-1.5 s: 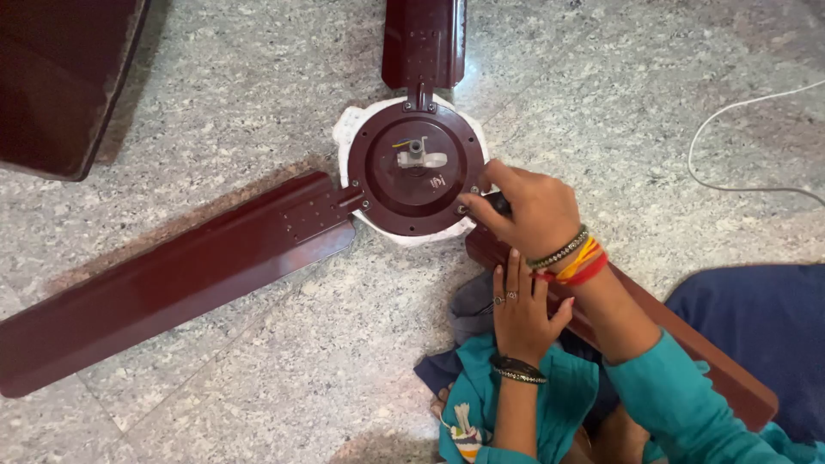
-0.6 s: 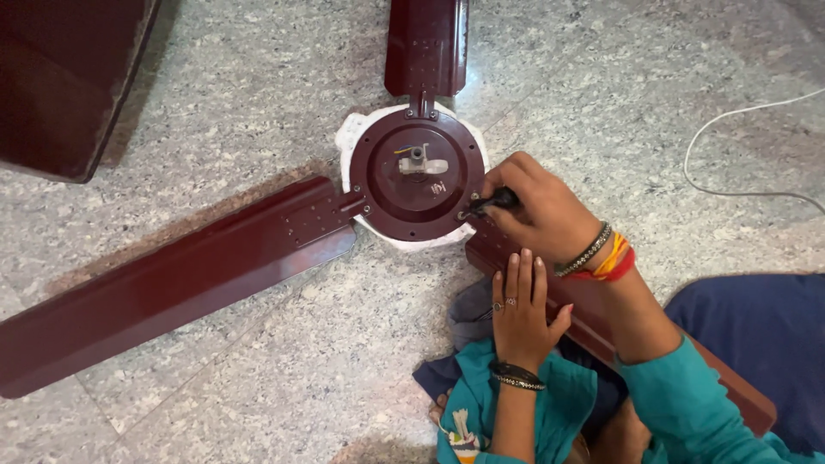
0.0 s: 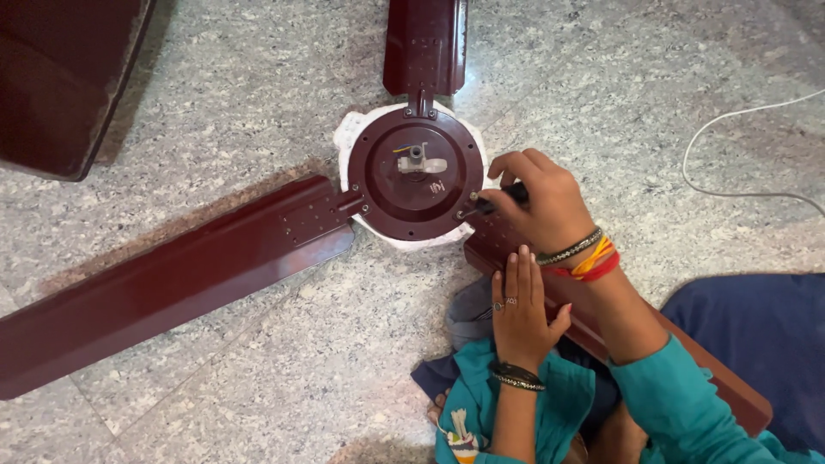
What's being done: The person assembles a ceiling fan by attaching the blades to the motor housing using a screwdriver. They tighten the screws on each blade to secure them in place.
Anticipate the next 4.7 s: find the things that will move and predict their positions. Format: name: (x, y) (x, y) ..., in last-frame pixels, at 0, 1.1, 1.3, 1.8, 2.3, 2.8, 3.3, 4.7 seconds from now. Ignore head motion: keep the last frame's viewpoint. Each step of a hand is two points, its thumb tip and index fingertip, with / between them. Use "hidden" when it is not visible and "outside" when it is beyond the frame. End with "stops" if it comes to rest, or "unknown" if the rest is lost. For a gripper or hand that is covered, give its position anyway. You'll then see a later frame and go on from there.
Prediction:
black-handled screwdriver: (498, 200) (485, 203) (495, 197) (514, 175) (514, 176) (509, 177) (504, 181) (470, 164)
right hand: (485, 190)/(496, 171) (459, 216)/(477, 195) (465, 199)/(479, 183) (504, 180)/(515, 163) (497, 184)/(509, 170) (500, 179)/(511, 166) (494, 194)/(502, 164) (438, 167)/(467, 159)

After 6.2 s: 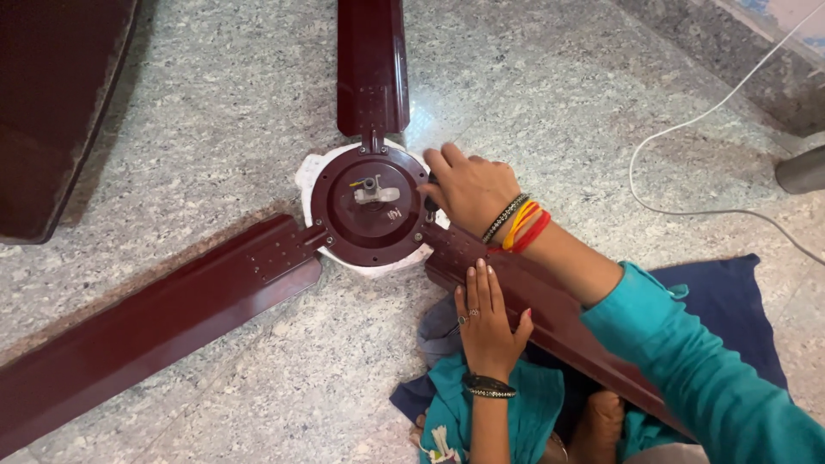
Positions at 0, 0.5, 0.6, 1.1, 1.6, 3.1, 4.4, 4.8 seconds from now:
black-handled screwdriver: (432, 202) (438, 208) (434, 209) (432, 214) hidden hidden (451, 213) (433, 223)
right hand: (419, 187)/(433, 159) (452, 213)/(430, 185) (440, 208)/(432, 187) (438, 204)/(426, 186) (445, 221)/(418, 191) (427, 220)/(406, 181) (446, 221)/(447, 211) (439, 226)/(441, 220)

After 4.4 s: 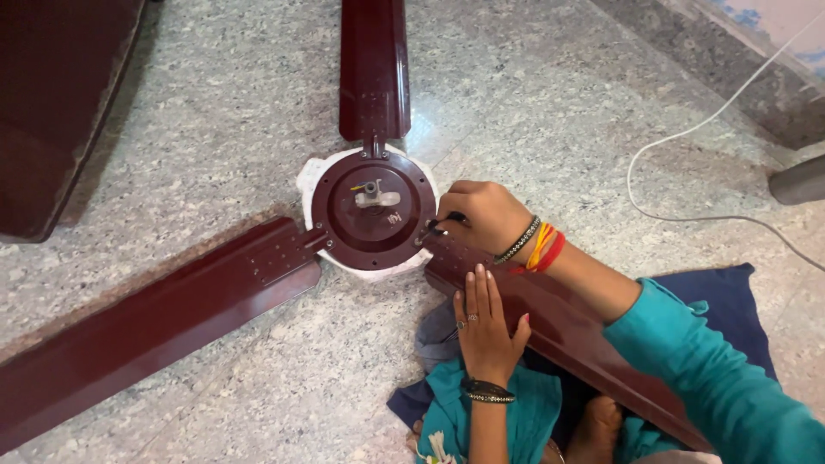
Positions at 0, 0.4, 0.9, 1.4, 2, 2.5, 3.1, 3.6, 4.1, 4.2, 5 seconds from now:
black-handled screwdriver: (449, 219) (430, 229) (423, 235) (429, 231) hidden hidden hidden hidden (423, 240) (422, 242) hidden
right hand: (444, 227)/(444, 217) (437, 232)/(438, 226) (422, 241)/(426, 222) (426, 218)/(431, 197) (399, 227)/(412, 204) (407, 228)/(416, 213) (406, 242)/(417, 216) (420, 231)/(417, 204) (442, 243)/(415, 214) (448, 246)/(417, 221) (413, 221)/(431, 202)

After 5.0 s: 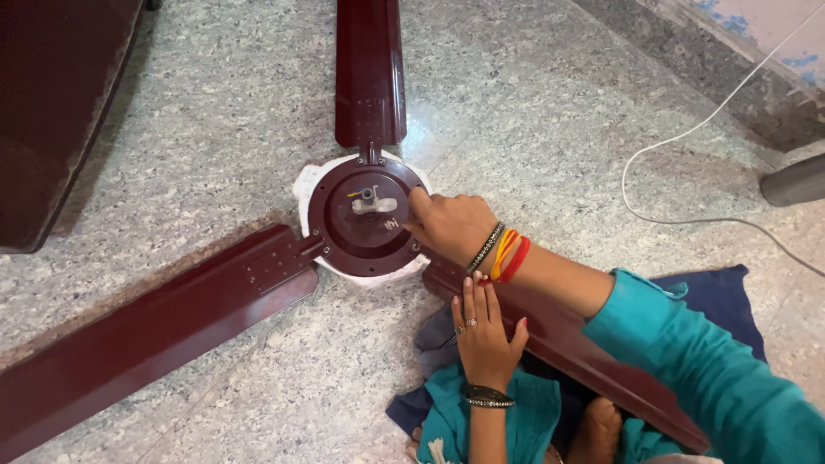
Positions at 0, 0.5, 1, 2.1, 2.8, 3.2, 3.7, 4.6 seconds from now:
black-handled screwdriver: hidden hidden hidden hidden (428, 238) (421, 232) (422, 237) (452, 209)
right hand: (410, 224)/(428, 205) (396, 234)/(401, 210) (411, 242)/(385, 223) (415, 238)/(411, 218) (430, 249)/(420, 226) (421, 235)/(414, 205) (430, 246)/(414, 217) (450, 216)/(448, 206)

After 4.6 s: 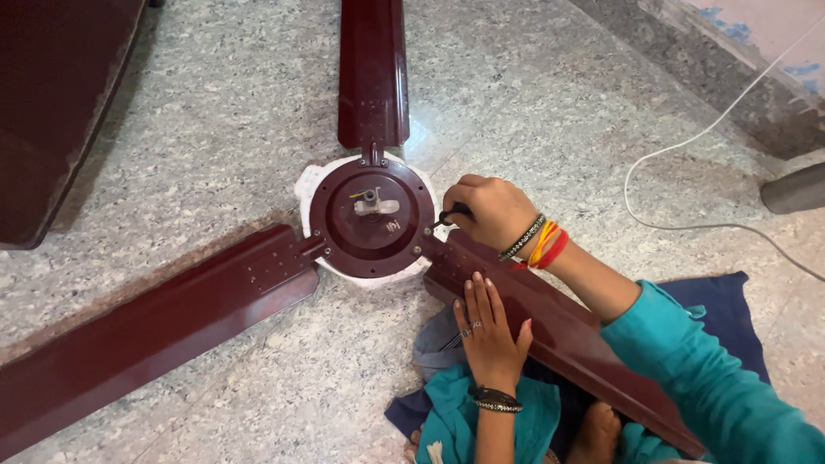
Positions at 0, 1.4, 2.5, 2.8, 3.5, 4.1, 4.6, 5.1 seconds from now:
black-handled screwdriver: (452, 213) hidden (385, 218) (388, 218) (351, 236) (344, 234) (347, 229) hidden
left hand: (528, 319)/(486, 281) (533, 331)/(495, 287) (422, 361)/(391, 331) (476, 352)/(472, 320) (479, 376)/(451, 336) (462, 365)/(439, 334) (461, 365)/(442, 335) (460, 365)/(445, 339)
right hand: (450, 219)/(449, 209) (423, 246)/(413, 221) (393, 230)/(383, 200) (389, 232)/(382, 204) (363, 247)/(347, 222) (354, 245)/(340, 219) (360, 241)/(351, 213) (323, 250)/(337, 217)

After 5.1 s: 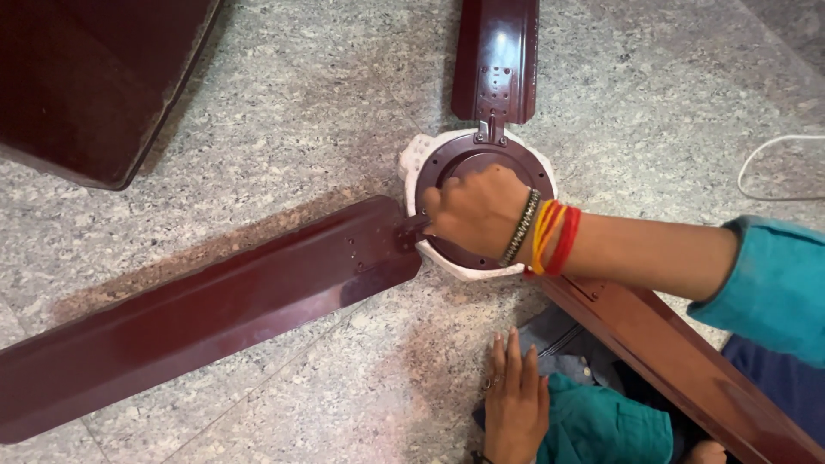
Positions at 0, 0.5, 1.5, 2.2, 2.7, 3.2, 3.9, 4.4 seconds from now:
black-handled screwdriver: hidden hidden hidden (456, 207) (446, 197) (472, 156) (511, 96) (495, 113)
right hand: (431, 239)/(450, 203) (435, 239)/(453, 216) (471, 225)/(472, 211) (470, 219)/(469, 195) (475, 191)/(448, 182) (446, 194)/(443, 181) (514, 101)/(501, 88) (517, 106)/(489, 107)

